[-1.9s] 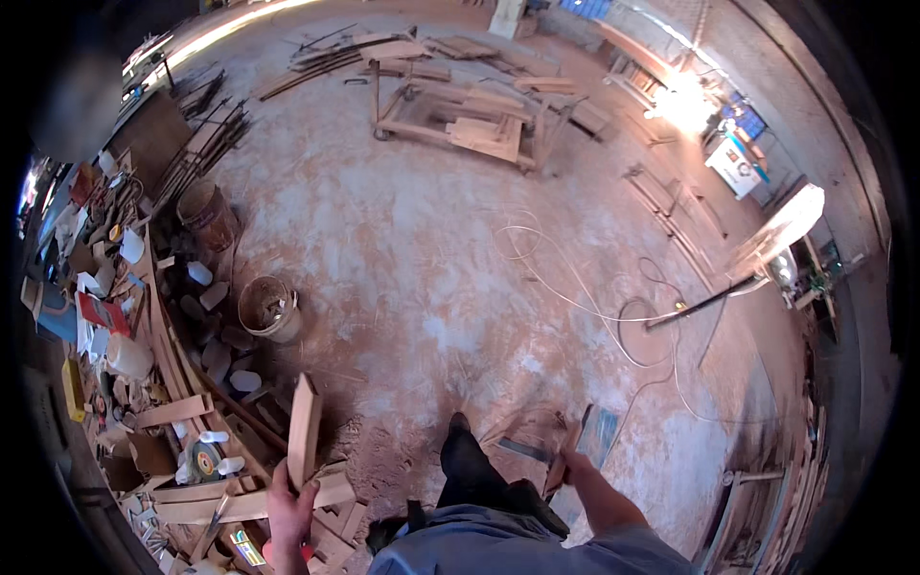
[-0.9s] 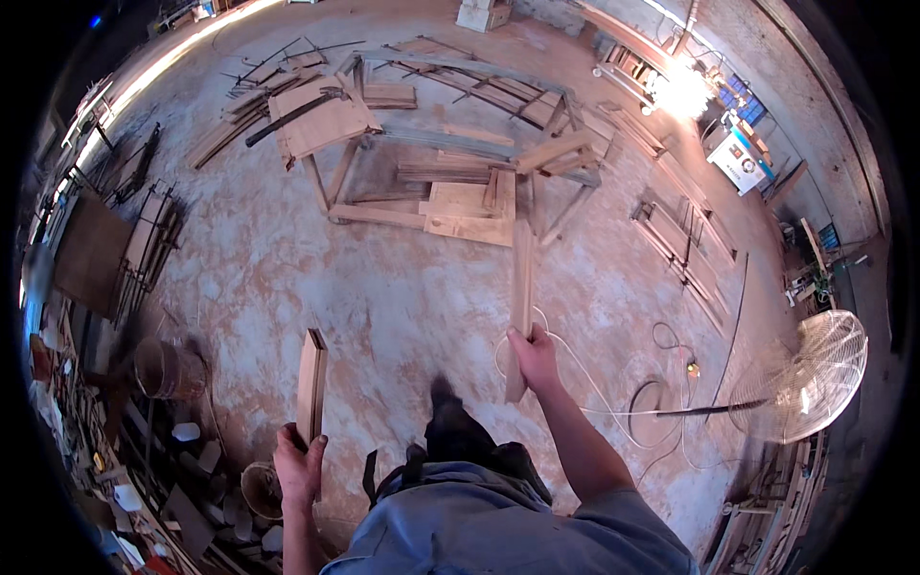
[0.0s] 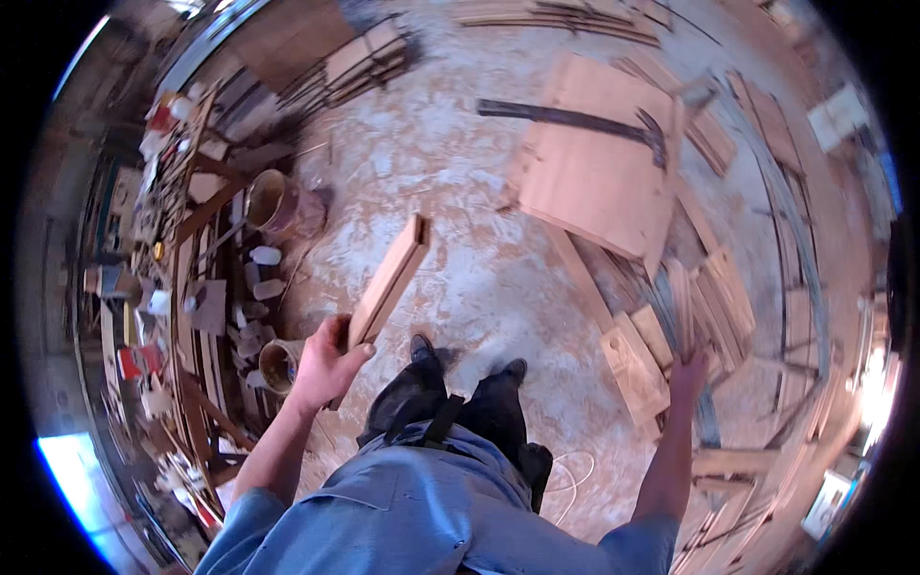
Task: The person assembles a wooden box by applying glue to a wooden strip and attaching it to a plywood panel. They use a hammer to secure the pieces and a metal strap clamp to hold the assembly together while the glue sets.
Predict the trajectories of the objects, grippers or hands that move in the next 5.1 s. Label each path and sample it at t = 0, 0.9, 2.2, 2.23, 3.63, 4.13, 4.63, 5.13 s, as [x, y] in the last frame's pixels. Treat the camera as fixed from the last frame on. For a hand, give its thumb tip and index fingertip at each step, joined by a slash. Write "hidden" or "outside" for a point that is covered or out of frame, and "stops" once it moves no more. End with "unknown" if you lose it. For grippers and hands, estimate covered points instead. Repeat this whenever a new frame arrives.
grooved wooden strip with mitred ends: [385, 292] [265, 282] [196, 345] [194, 343] [173, 323] stops
grooved wooden strip with mitred ends: [683, 319] [399, 115] [140, 262] [139, 263] [117, 282] stops
thin glue brush: hidden hidden [172, 302] [172, 302] [170, 289] [149, 288] stops
left hand: [367, 351]/[352, 325] [270, 310]/[266, 311] [191, 341]/[199, 350] [189, 338]/[197, 349] [170, 321]/[178, 326] [168, 316]/[174, 320] stops
right hand: [676, 356]/[693, 347] [440, 144]/[448, 144] [168, 243]/[164, 237] [166, 243]/[162, 237] [151, 287]/[156, 288] [128, 287]/[132, 287] [126, 300]/[130, 298] [130, 296]/[133, 295]

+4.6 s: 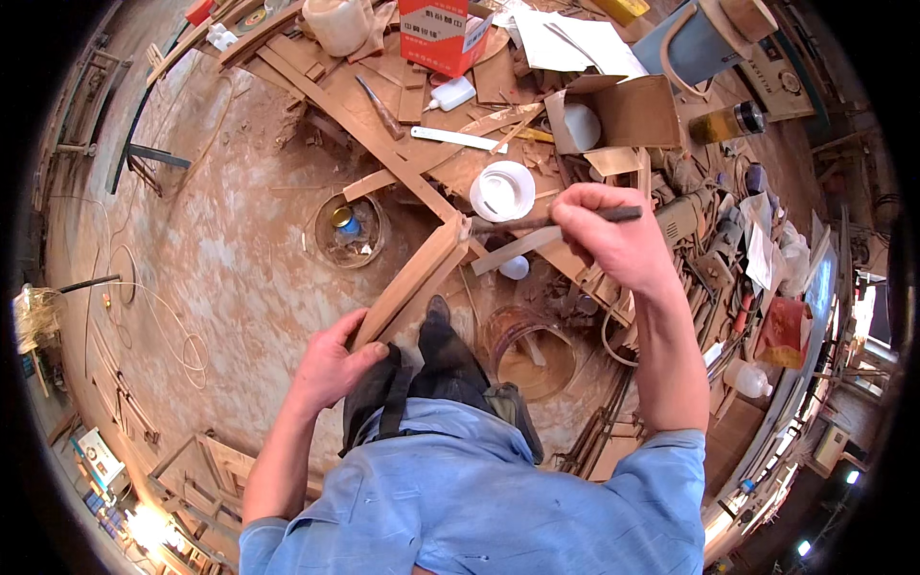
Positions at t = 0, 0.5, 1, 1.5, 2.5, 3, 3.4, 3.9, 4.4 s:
grooved wooden strip with mitred ends: [410, 292] [399, 302] [392, 301] [388, 302] [387, 309] [385, 309] [381, 306] [380, 311] [384, 313]
thin glue brush: [549, 220] [540, 229] [543, 196] [573, 189] [524, 231] [529, 236] [518, 251] [528, 248] [525, 234]
left hand: [383, 350]/[375, 314] [363, 358]/[378, 335] [355, 362]/[371, 339] [353, 362]/[369, 338] [355, 366]/[370, 342] [353, 367]/[367, 338] stops
right hand: [556, 207]/[552, 215] [563, 210]/[555, 222] [547, 187]/[544, 192] [615, 178]/[598, 186] [558, 212]/[548, 220] [569, 220]/[557, 229] [563, 237]/[550, 243] [566, 240]/[553, 244] [560, 233]/[547, 236]

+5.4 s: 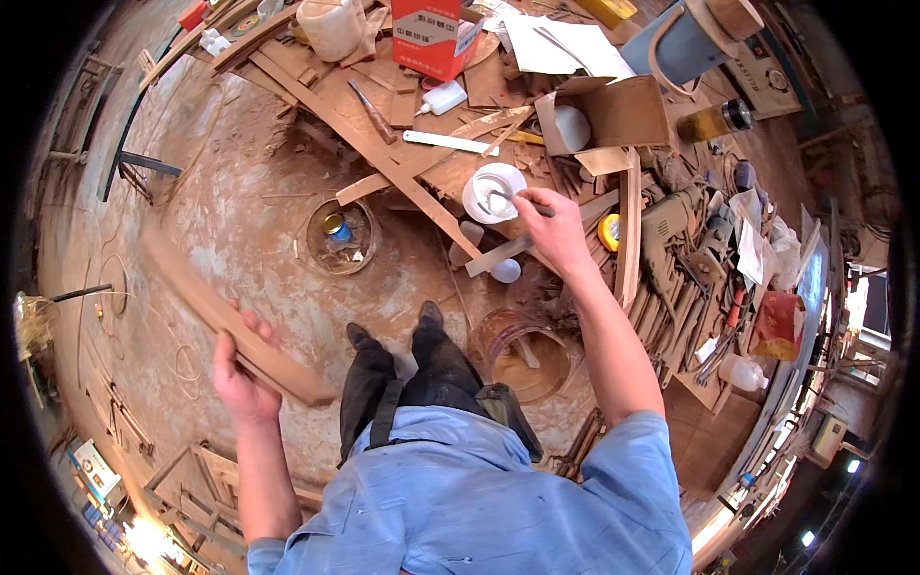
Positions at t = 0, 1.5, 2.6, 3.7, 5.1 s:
grooved wooden strip with mitred ends: [230, 325] [258, 294] [253, 301] [256, 307] [261, 296]
thin glue brush: [520, 203] [458, 259] [437, 287] [436, 288] [544, 197]
left hand: [226, 331]/[237, 308] [240, 297]/[254, 284] [238, 304]/[252, 287] [233, 309]/[245, 299] [233, 300]/[248, 292]
right hand: [519, 201]/[521, 198] [489, 252]/[476, 253] [446, 280]/[432, 277] [462, 285]/[447, 286] [554, 199]/[550, 197]

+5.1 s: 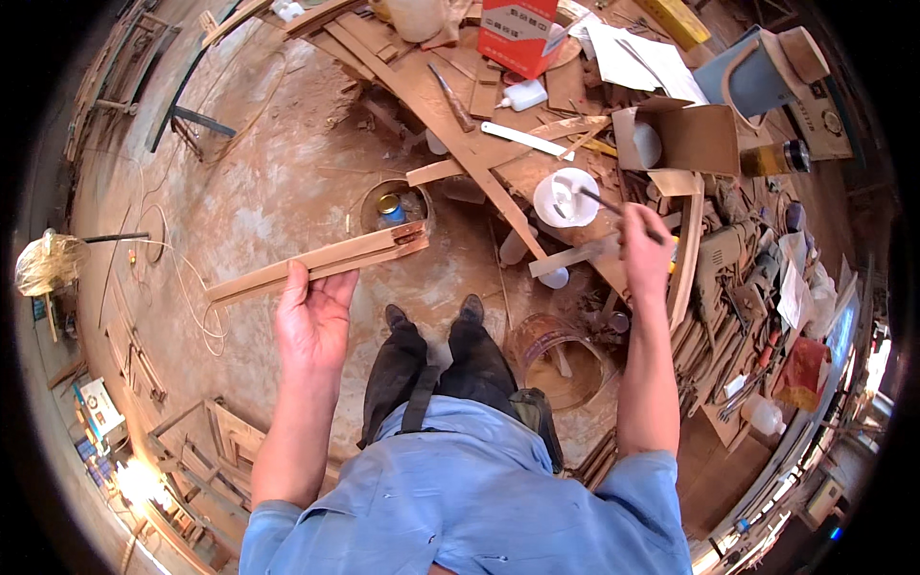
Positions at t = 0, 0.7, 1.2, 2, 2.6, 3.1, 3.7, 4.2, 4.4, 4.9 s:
grooved wooden strip with mitred ends: [322, 263] [331, 258] [331, 264] [263, 326] [298, 486] [277, 502] [276, 508] stops
thin glue brush: [615, 210] [532, 278] [539, 260] [600, 195] hidden hidden hidden hidden hidden hidden
left hand: [292, 263]/[309, 257] [300, 259]/[320, 254] [302, 262]/[319, 256] [293, 322]/[293, 311] [308, 472]/[302, 469] [318, 550]/[306, 553] [343, 569]/[343, 572] [345, 572]/outside [346, 572]/outside [348, 573]/outside
right hand: [627, 213]/[622, 210] [562, 288]/[556, 282] [564, 277]/[561, 269] [670, 187]/[660, 193] [328, 473]/[294, 460] [284, 507]/[288, 495] [274, 511]/[280, 505] stops

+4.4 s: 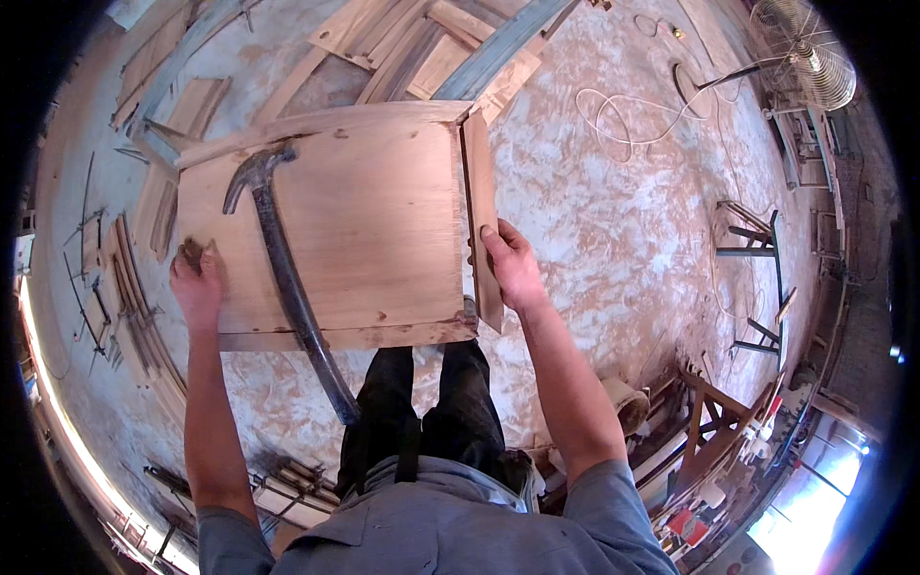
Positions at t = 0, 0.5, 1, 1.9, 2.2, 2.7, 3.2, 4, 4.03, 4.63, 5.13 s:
claw hammer: [285, 273] [285, 273] [285, 273] [285, 273] [285, 273] [285, 273] [285, 273] [549, 263] [560, 270] [531, 271] [527, 255]
framed plywood panel: [328, 230] [328, 230] [338, 231] [335, 236] [336, 237] [345, 244] [330, 237] stops
left hand: [208, 253]/[185, 246] [199, 247]/[182, 250] [196, 245]/[173, 246] [196, 246]/[172, 246] [195, 249]/[171, 247] [200, 248]/[174, 246] [215, 255]/[186, 244] [364, 172]/[345, 131] [358, 155]/[337, 116] [370, 135]/[352, 102] [370, 137]/[353, 104]
right hand: [486, 228]/[476, 225] [486, 229]/[478, 227] [484, 226]/[476, 227] [482, 223]/[476, 226] [450, 241]/[481, 226] [448, 248]/[483, 236] [466, 243]/[502, 216] [515, 320]/[524, 312] [530, 320]/[536, 314] [535, 254]/[525, 273] [528, 237]/[518, 260]

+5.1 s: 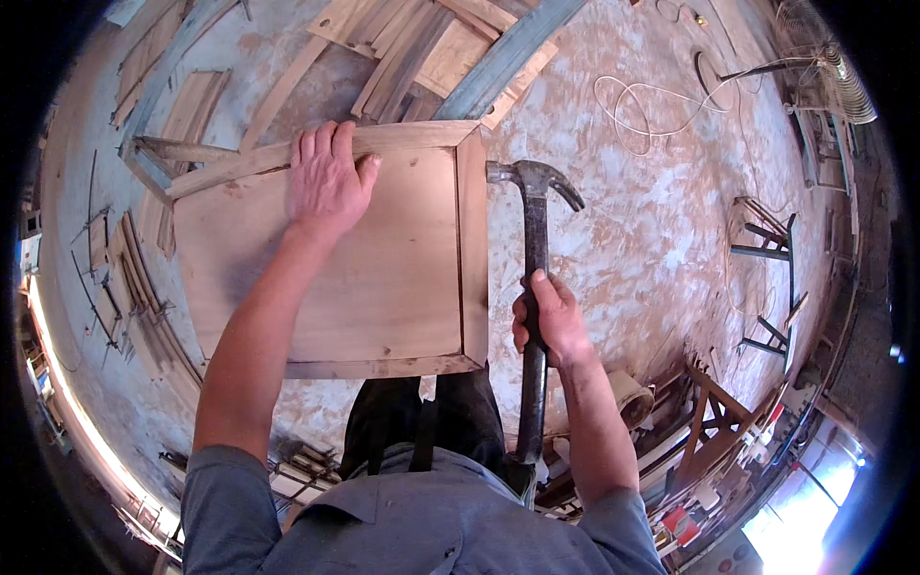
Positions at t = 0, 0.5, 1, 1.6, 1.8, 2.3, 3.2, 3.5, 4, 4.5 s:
claw hammer: [535, 287] [549, 344] [532, 386] [534, 366] [535, 342] [539, 291] [464, 303] [393, 319] [570, 305] [542, 308]
left hand: [369, 159]/[349, 124] [368, 149]/[346, 111] [367, 146]/[345, 110] [368, 155]/[343, 119] [369, 154]/[344, 118] [370, 159]/[349, 115] [394, 336]/[372, 283] [393, 372]/[361, 309] [367, 382]/[343, 338] [338, 377]/[331, 334]
right hand: [537, 271]/[526, 291] [551, 330]/[543, 349] [534, 388]/[525, 401] [538, 363]/[527, 378] [538, 340]/[527, 354] [541, 264]/[530, 283] [460, 338]/[466, 341] [395, 366]/[397, 338] [576, 274]/[570, 296] [544, 264]/[533, 281]

